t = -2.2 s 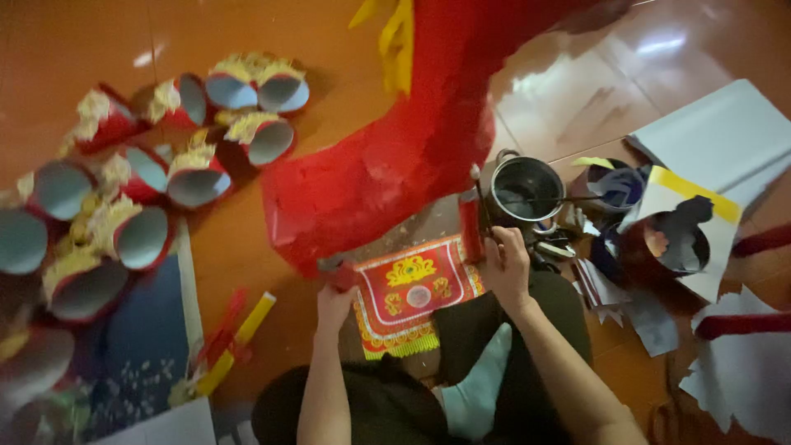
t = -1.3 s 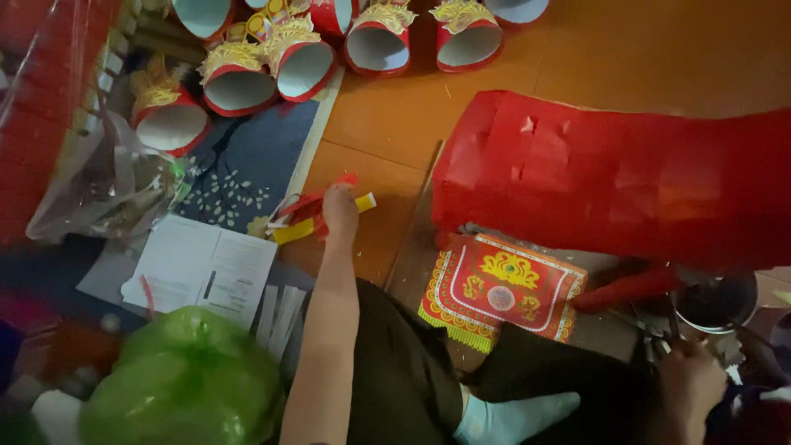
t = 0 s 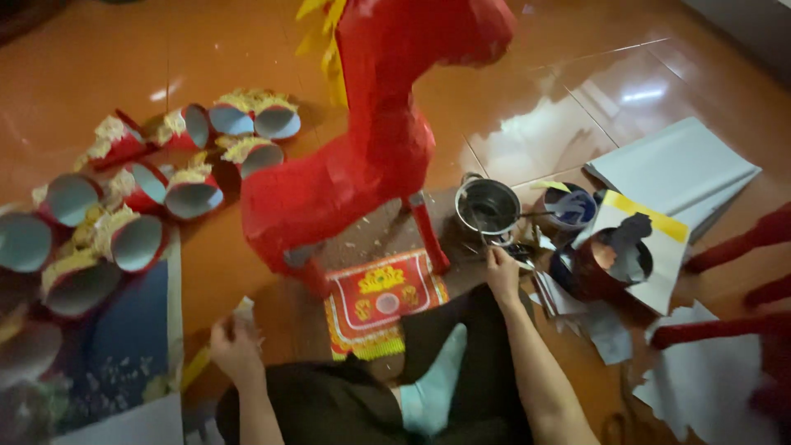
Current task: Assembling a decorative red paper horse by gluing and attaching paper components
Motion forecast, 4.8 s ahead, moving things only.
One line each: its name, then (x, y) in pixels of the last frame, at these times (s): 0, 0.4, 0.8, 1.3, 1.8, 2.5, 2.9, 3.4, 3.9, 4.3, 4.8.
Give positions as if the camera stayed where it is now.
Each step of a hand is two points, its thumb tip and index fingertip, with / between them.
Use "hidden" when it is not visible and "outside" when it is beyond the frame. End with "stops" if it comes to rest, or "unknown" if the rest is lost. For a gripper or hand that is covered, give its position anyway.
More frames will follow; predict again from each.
red paper horse with yellow mane: (371, 155) (371, 155) (371, 155) (371, 155) (371, 155) (371, 155) (371, 155) (371, 155) (383, 158) (417, 159) (437, 165)
small white-backed paper patch: (243, 314) (317, 332) (352, 326) (357, 313) (358, 300) (368, 284) (325, 323) (285, 359) (265, 378) (264, 357) (287, 261)
thin dark glue stick: (484, 232) (446, 304) (400, 326) (395, 326) (403, 319) (405, 294) (500, 227) (505, 231) stops
left hand: (236, 313)/(237, 317) (313, 318)/(307, 310) (339, 317)/(337, 306) (350, 313)/(351, 295) (352, 305)/(352, 289) (363, 290)/(362, 277) (317, 325)/(313, 309) (267, 362)/(259, 347) (241, 362)/(231, 346) (244, 362)/(237, 351) (281, 271)/(281, 265)
right hand: (490, 251)/(485, 254) (458, 319)/(450, 311) (440, 364)/(429, 351) (439, 360)/(429, 346) (445, 346)/(436, 332) (448, 316)/(434, 302) (518, 253)/(514, 247) (350, 311)/(349, 270) (302, 295)/(321, 267) (331, 313)/(344, 296) (382, 329)/(382, 307)

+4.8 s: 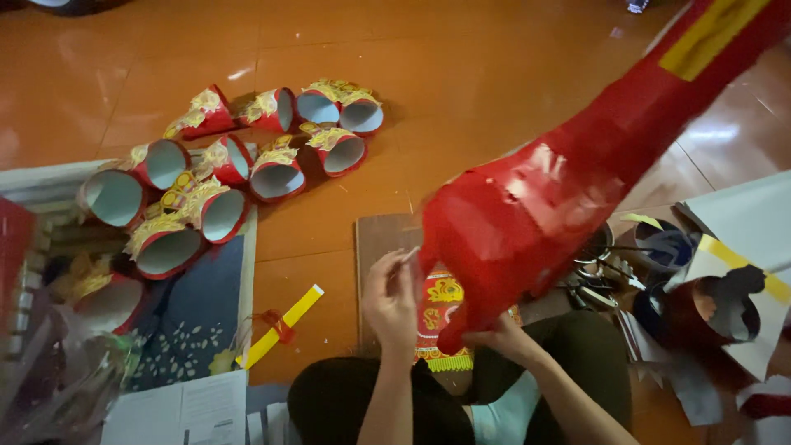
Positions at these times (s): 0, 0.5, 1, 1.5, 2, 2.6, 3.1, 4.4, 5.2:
red paper horse with yellow mane: (562, 179) (574, 183) (573, 183) (575, 181) (574, 184) (566, 180) (478, 182) (487, 176) (487, 178)
small white-backed paper patch: (412, 255) (467, 223) hidden hidden hidden hidden hidden hidden hidden
left hand: (404, 265)/(405, 258) (467, 230)/(471, 219) (497, 241)/(499, 219) (499, 275)/(487, 232) (502, 276)/(497, 225) (454, 268)/(449, 241) (414, 337)/(394, 319) (383, 294)/(377, 289) (358, 203)/(355, 208)
right hand: (462, 339)/(463, 316) (484, 341)/(481, 329) (486, 343)/(481, 326) (482, 341)/(477, 319) (478, 342)/(476, 315) (463, 341)/(461, 318) (468, 335)/(450, 316) (504, 276)/(513, 265) (499, 267)/(509, 258)

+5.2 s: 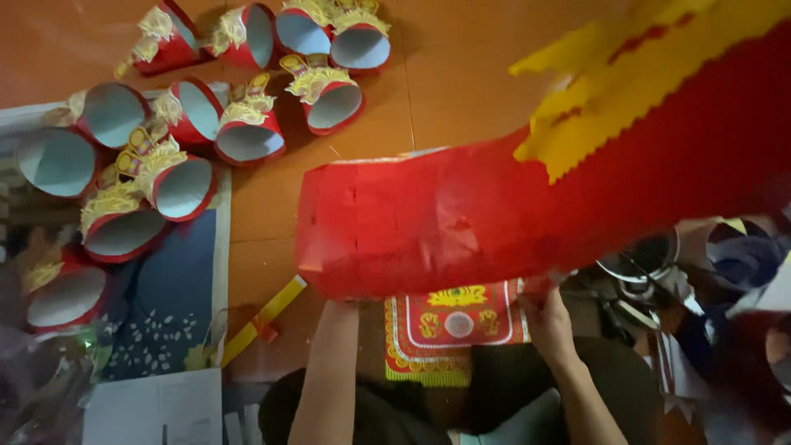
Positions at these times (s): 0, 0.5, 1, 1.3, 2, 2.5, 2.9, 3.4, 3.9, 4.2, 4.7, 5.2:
red paper horse with yellow mane: (519, 198) (507, 234) (510, 222) stops
thin dark glue stick: (644, 279) (644, 279) (644, 279) (644, 279) (644, 279) (644, 279) (644, 279) (629, 276) (616, 283) (642, 313) (485, 318) (501, 379)
left hand: (347, 193)/(344, 196) (277, 344)/(268, 342) (423, 421)/(421, 410) (514, 408)/(513, 380) (522, 408)/(519, 404) (545, 433)/(529, 427) (446, 398)/(451, 388) (428, 378)/(425, 362) (432, 412)/(422, 388) (445, 414)/(433, 404) (428, 381)/(417, 342) (438, 394)/(417, 343)
right hand: (519, 296)/(534, 284) (530, 347)/(545, 313) (575, 390)/(583, 374) outside outside outside outside (639, 315)/(634, 289) (626, 327)/(622, 308) (652, 379)/(655, 356) (526, 361)/(504, 340) (538, 421)/(516, 397)

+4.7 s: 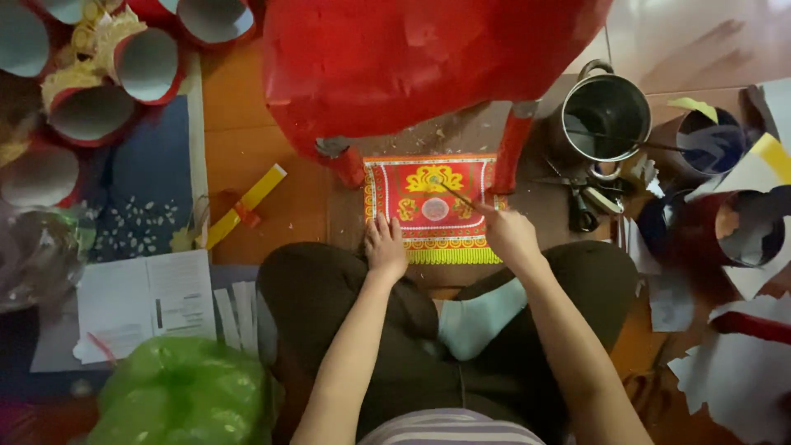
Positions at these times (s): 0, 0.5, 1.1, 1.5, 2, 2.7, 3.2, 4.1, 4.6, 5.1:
thin dark glue stick: (459, 195) (470, 248) (466, 262) (485, 191) (468, 188) (596, 144) (585, 139) (594, 151) stops
gray torn paper strip: (756, 229) (756, 229) (756, 229) (756, 229) (756, 229) (756, 229) (756, 229) (756, 229) (755, 226) (786, 233)
right hand: (492, 224)/(473, 208) (499, 272)/(481, 256) (505, 291)/(489, 274) (485, 222)/(470, 209) (485, 210)/(476, 193) (617, 178)/(617, 177) (559, 135)/(561, 130) (749, 239)/(747, 247) (756, 243)/(771, 252) outside

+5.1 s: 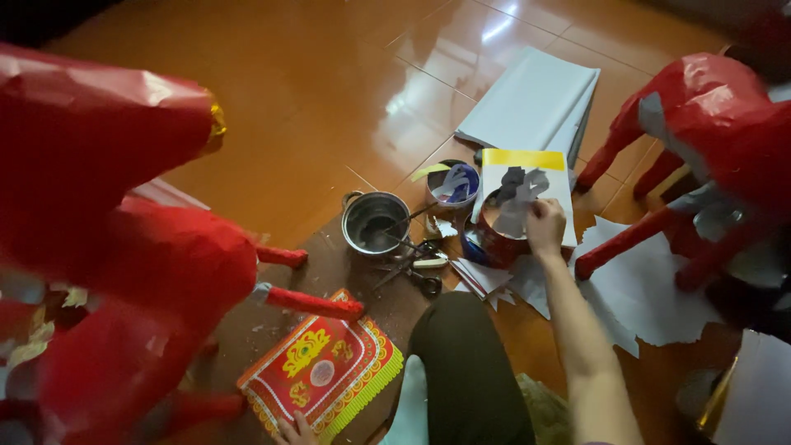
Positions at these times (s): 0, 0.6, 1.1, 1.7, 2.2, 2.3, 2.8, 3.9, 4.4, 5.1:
gray torn paper strip: (519, 208) (340, 378) (328, 415) (315, 367) (322, 369) (322, 368) (326, 369) (325, 379) (315, 376) (314, 378)
left hand: (316, 420)/(299, 402) (340, 412)/(326, 391) (328, 412)/(319, 404) (288, 368)/(277, 360) (325, 357)/(306, 339) (331, 358)/(308, 339) (330, 361)/(312, 336) (345, 414)/(325, 386) (299, 434)/(286, 430) (283, 420)/(282, 419)
right hand: (527, 209)/(529, 209) (350, 400)/(359, 398) (346, 431)/(350, 430) (324, 387)/(328, 371) (329, 384)/(335, 376) (339, 376)/(345, 367) (351, 415)/(332, 398) (374, 415)/(361, 399) (344, 415)/(327, 400) outside/(312, 442)

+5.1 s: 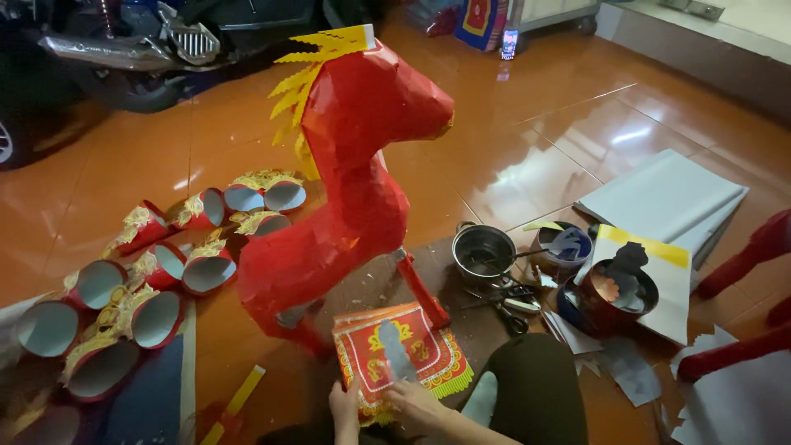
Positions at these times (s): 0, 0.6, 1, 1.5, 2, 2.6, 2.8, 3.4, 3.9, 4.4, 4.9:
gray torn paper strip: (395, 351) (399, 357) (398, 357) (403, 364) (375, 342) (341, 314) (341, 304) (347, 302) (343, 296) stops
red and gold fringed paper saddle: (400, 356) (399, 357) (401, 359) (400, 365) (342, 384) (350, 312) (350, 299) (349, 297) (347, 292) (341, 295) (341, 295)
left hand: (358, 375)/(355, 377) (354, 369)/(357, 361) (341, 368)/(352, 364) (330, 350)/(321, 338) (313, 375)/(316, 365) (247, 305)/(245, 311) (250, 304)/(247, 313) (257, 308)/(253, 314) (259, 293)/(247, 287) (321, 247)/(304, 229) (316, 245)/(302, 233)
right hand: (392, 417)/(381, 398) (378, 417)/(375, 403) (383, 404)/(390, 398) (374, 422)/(363, 426) (377, 378)/(369, 357) (395, 267)/(396, 266) (392, 255)/(395, 258) (395, 247)/(401, 249) (393, 243)/(400, 243) (396, 244)/(412, 201) (363, 248)/(395, 178)

